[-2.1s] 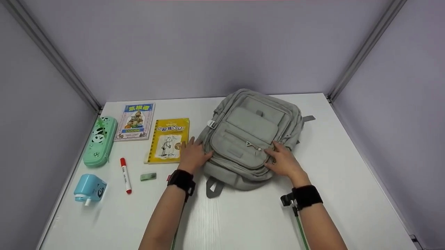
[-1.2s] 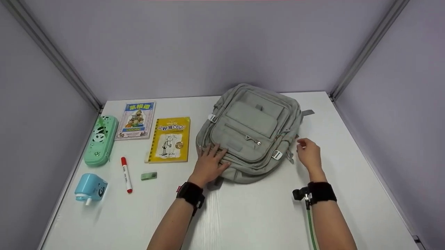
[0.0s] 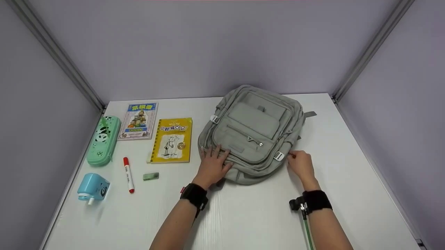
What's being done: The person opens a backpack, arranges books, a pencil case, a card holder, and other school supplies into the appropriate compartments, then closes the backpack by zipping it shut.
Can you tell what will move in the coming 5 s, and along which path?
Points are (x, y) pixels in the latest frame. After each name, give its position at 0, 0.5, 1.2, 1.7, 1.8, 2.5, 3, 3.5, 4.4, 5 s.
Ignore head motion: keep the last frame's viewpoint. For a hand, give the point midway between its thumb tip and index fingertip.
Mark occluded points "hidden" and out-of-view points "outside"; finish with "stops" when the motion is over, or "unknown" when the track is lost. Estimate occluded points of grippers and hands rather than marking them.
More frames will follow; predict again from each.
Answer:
gray backpack: (252, 133) (252, 134) (252, 134) (251, 134) (251, 134) (252, 133) (251, 133) (252, 133) (255, 138) (258, 140)
right hand: (289, 154) (285, 164) (267, 180) (250, 182) (250, 182) (250, 180) (253, 171) (256, 174) (265, 179) (274, 182)

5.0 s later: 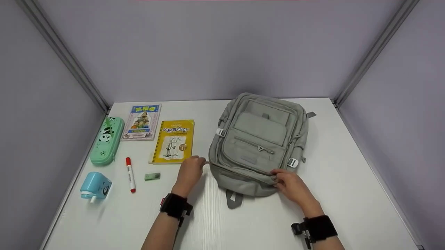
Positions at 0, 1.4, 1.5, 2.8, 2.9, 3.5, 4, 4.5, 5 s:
left hand: (206, 164) (207, 166) (205, 164) (204, 147) (204, 146) (204, 142) (206, 138) stops
right hand: (274, 185) (237, 173) (238, 174) (240, 176) (243, 178) (254, 181) (254, 181) (254, 181) (247, 181)

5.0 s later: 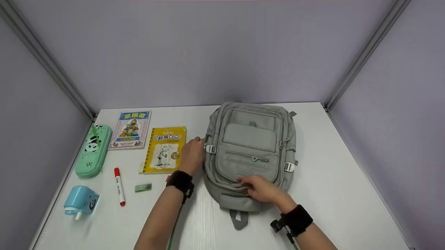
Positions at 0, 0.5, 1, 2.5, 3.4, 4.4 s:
left hand: (201, 145) (225, 173) (231, 181) (221, 132) (178, 145) (158, 166)
right hand: (243, 189) (240, 185) (237, 184) (257, 154) (265, 132) (270, 123)

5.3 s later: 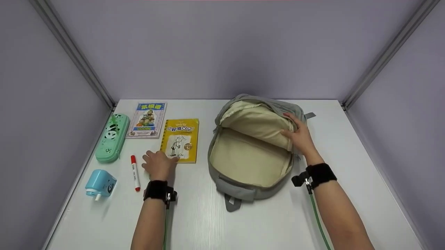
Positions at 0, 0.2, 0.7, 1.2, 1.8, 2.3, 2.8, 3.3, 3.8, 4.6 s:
yellow book: (179, 140) (180, 140) (179, 140) (182, 137) (183, 124) (203, 115) (224, 135) (232, 152) (234, 145) (237, 139)
left hand: (168, 158) (168, 160) (169, 157) (165, 146) (159, 134) (171, 126) (190, 137) (204, 148) (210, 146) (219, 137)
right hand: (282, 122) (282, 122) (281, 122) (281, 122) (281, 122) (281, 121) (281, 117) (281, 115) (279, 117) (272, 118)

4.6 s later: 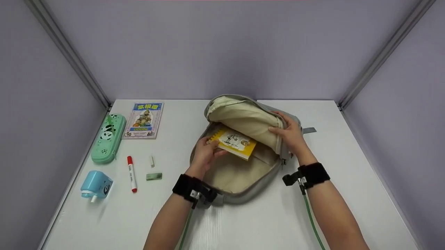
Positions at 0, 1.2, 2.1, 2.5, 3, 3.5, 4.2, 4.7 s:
pink illustrated booklet: (144, 120) (144, 120) (144, 120) (144, 120) (144, 120) (144, 120) (147, 122) (164, 127)
left hand: (216, 138) (218, 142) (217, 139) (196, 137) (177, 146) (168, 142) (173, 143) (191, 151)
right hand: (269, 119) (272, 121) (269, 126) (268, 129) stops

